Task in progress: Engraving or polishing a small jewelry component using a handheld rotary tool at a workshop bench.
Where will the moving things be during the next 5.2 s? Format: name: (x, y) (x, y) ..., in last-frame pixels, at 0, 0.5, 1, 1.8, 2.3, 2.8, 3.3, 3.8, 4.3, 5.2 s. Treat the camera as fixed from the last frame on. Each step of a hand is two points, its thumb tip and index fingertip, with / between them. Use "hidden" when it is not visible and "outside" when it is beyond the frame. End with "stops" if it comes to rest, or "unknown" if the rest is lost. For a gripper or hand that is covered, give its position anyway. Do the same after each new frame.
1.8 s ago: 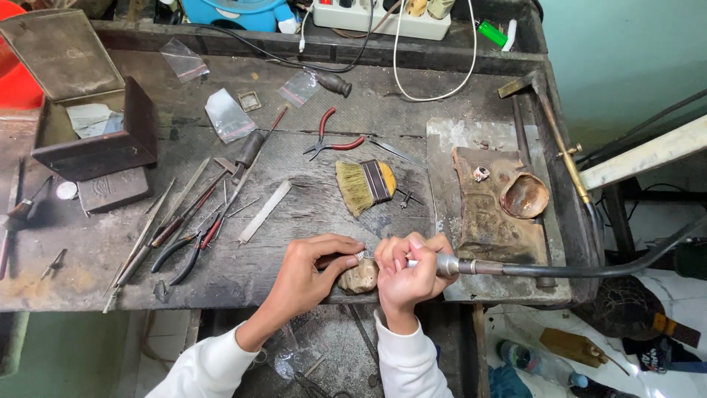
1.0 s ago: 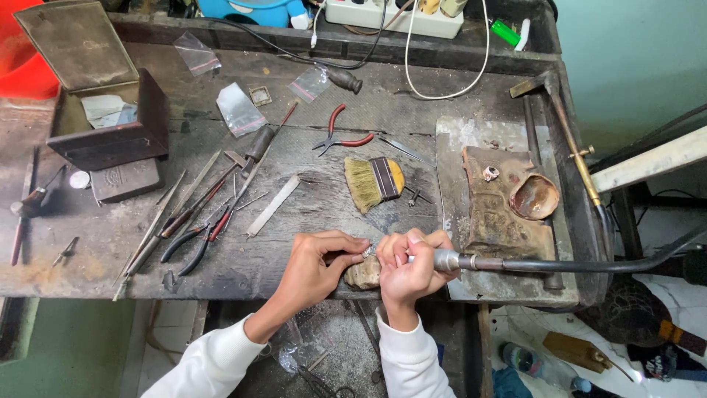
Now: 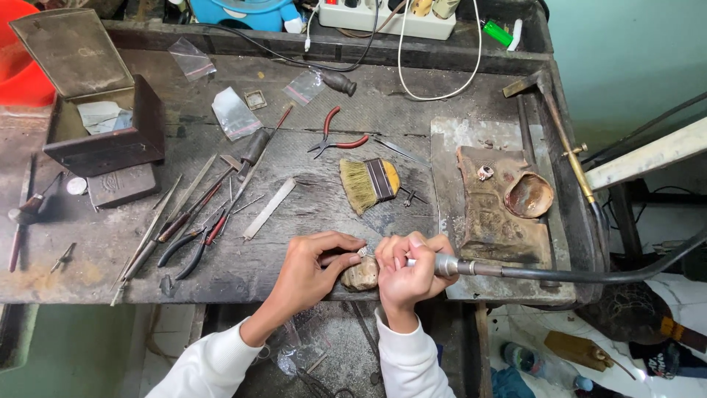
small silver ring: (363, 252) (363, 252) (367, 251) (367, 250) (365, 253) (364, 250) (366, 251) (359, 248) (352, 235) (357, 246)
flex-shaft rotary tool handpiece: (443, 265) (442, 265) (450, 268) (438, 264) (434, 262) (471, 279) (526, 301) (562, 322) (582, 333) (542, 295)
left hand: (358, 257)/(361, 249) (359, 256)/(361, 249) (365, 259)/(366, 253) (364, 255)/(365, 254) (363, 257)/(362, 255) (359, 257)/(368, 243) (356, 251)/(368, 246) (361, 256)/(361, 244) (344, 240)/(352, 226) (359, 260)/(356, 246)
right hand: (413, 237)/(416, 261) (413, 238)/(415, 262) (421, 240)/(422, 263) (406, 236)/(409, 260) (401, 234)/(403, 257) (443, 247)/(442, 270) (495, 272)/(484, 290) (531, 294)/(519, 312) (552, 302)/(540, 323) (510, 266)/(495, 295)

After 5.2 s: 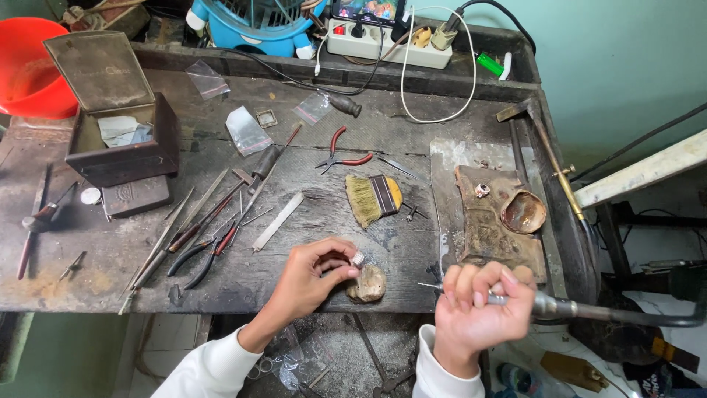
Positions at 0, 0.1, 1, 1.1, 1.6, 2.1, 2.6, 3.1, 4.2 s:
flex-shaft rotary tool handpiece: (532, 303) (519, 294) (453, 278) (452, 277) (446, 273) (444, 272) (443, 271) (449, 277) (438, 275)
right hand: (503, 277)/(490, 304) (489, 269)/(473, 292) (427, 250)/(426, 272) (426, 249)/(424, 271) (419, 244)/(420, 267) (416, 244)/(418, 268) (414, 244)/(415, 267) (423, 249)/(423, 272) (410, 248)/(412, 270)

